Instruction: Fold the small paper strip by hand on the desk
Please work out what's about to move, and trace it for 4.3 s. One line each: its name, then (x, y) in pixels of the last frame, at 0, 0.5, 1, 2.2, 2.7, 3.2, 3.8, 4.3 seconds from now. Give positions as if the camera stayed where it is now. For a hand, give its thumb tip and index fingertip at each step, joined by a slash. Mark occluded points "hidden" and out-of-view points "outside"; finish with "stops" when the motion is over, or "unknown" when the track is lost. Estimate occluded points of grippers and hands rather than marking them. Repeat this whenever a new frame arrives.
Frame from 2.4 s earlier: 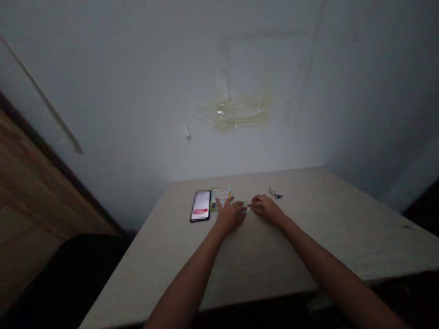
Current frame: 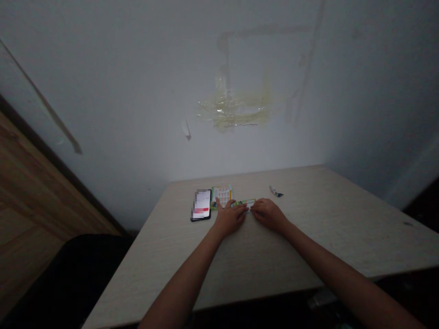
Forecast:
right hand: (255, 213)/(250, 211) (257, 206)/(254, 205) (258, 204)/(255, 202) (257, 210)/(253, 211) (257, 208)/(253, 210) (257, 213)/(251, 214) (258, 211)/(252, 212) (257, 210)/(253, 210)

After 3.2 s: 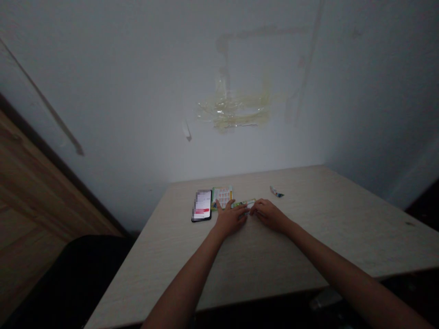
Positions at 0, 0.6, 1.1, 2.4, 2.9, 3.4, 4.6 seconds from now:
right hand: (257, 213)/(252, 215) (258, 211)/(253, 212) (258, 210)/(253, 211) (260, 201)/(259, 201) (260, 203)/(257, 203) (259, 207)/(255, 209) (258, 210)/(253, 211)

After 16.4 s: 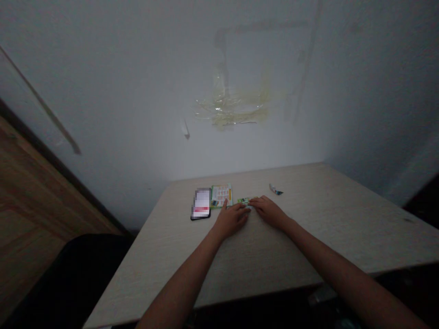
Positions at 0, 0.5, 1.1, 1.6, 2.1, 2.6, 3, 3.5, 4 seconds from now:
left hand: (246, 217)/(251, 211) (243, 215)/(250, 209) (240, 213)/(245, 206) (240, 212)/(243, 204) (239, 210)/(240, 204) (240, 211)/(242, 205) (239, 210)/(240, 204) (241, 211)/(244, 206) (244, 215)/(247, 208)

